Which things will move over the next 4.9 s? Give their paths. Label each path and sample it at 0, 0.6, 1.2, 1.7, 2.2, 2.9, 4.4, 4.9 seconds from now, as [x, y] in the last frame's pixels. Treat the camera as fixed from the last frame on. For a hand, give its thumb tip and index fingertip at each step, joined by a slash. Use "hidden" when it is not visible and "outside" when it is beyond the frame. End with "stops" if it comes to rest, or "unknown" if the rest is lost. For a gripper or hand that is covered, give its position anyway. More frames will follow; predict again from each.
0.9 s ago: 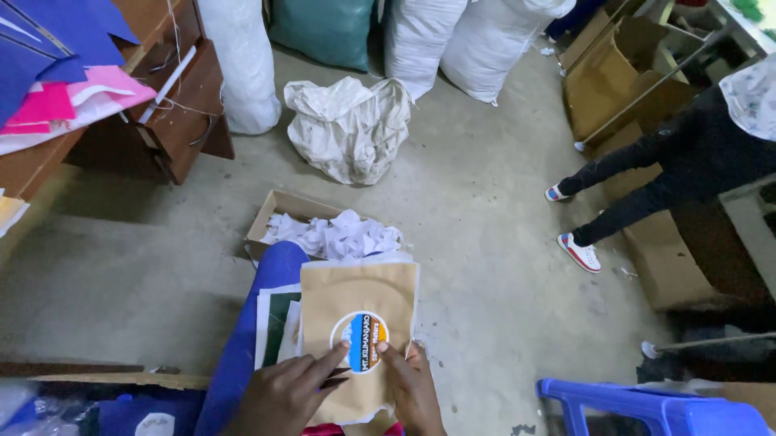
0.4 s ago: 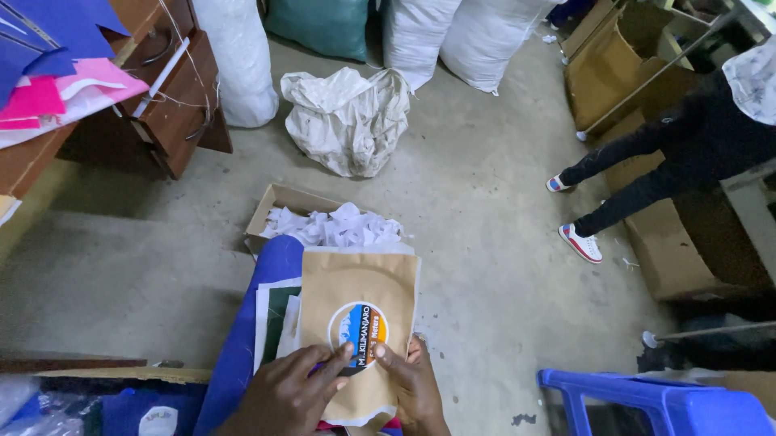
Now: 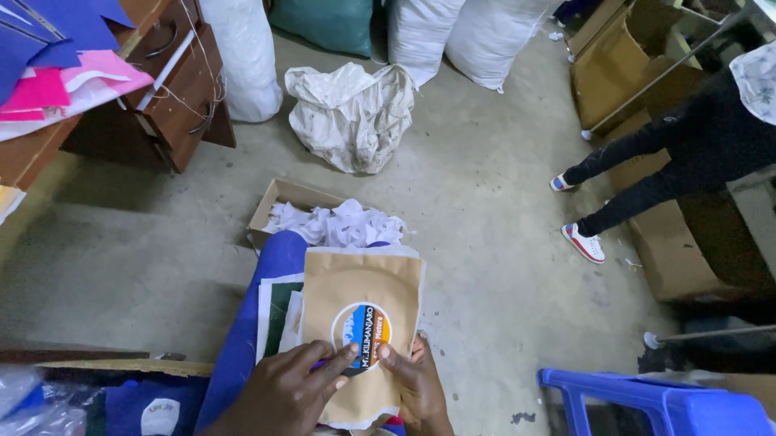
small thread snips: [324, 363] [347, 371] [350, 374] hidden hidden hidden hidden outside
left hand: [339, 377]/[354, 349] [343, 377]/[355, 348] [344, 383]/[357, 350] [340, 376]/[353, 352] [344, 378]/[353, 354] [338, 380]/[354, 355] outside outside

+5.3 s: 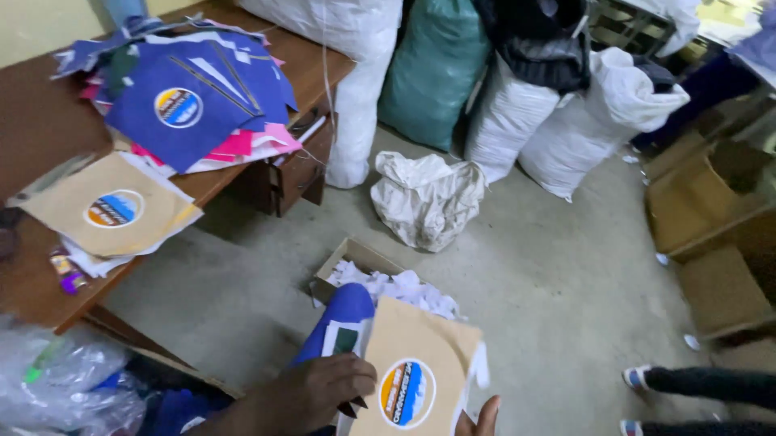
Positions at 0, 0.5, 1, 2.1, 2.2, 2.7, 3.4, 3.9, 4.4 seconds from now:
tan fabric panel with round logo and yellow stripe: [410, 381] [434, 398] [448, 390] [446, 397] [444, 397] [444, 402] [429, 412] stops
small thread snips: [352, 406] [342, 365] [409, 417] [411, 405] [410, 406] [413, 406] [401, 395] [403, 397] [408, 402]
left hand: [346, 387]/[371, 385] [349, 367]/[358, 338] [396, 423]/[412, 393] [396, 423]/[412, 387] [396, 426]/[412, 390] [400, 421]/[416, 393] [395, 411]/[406, 383] [388, 409]/[404, 380] [395, 413]/[409, 392]

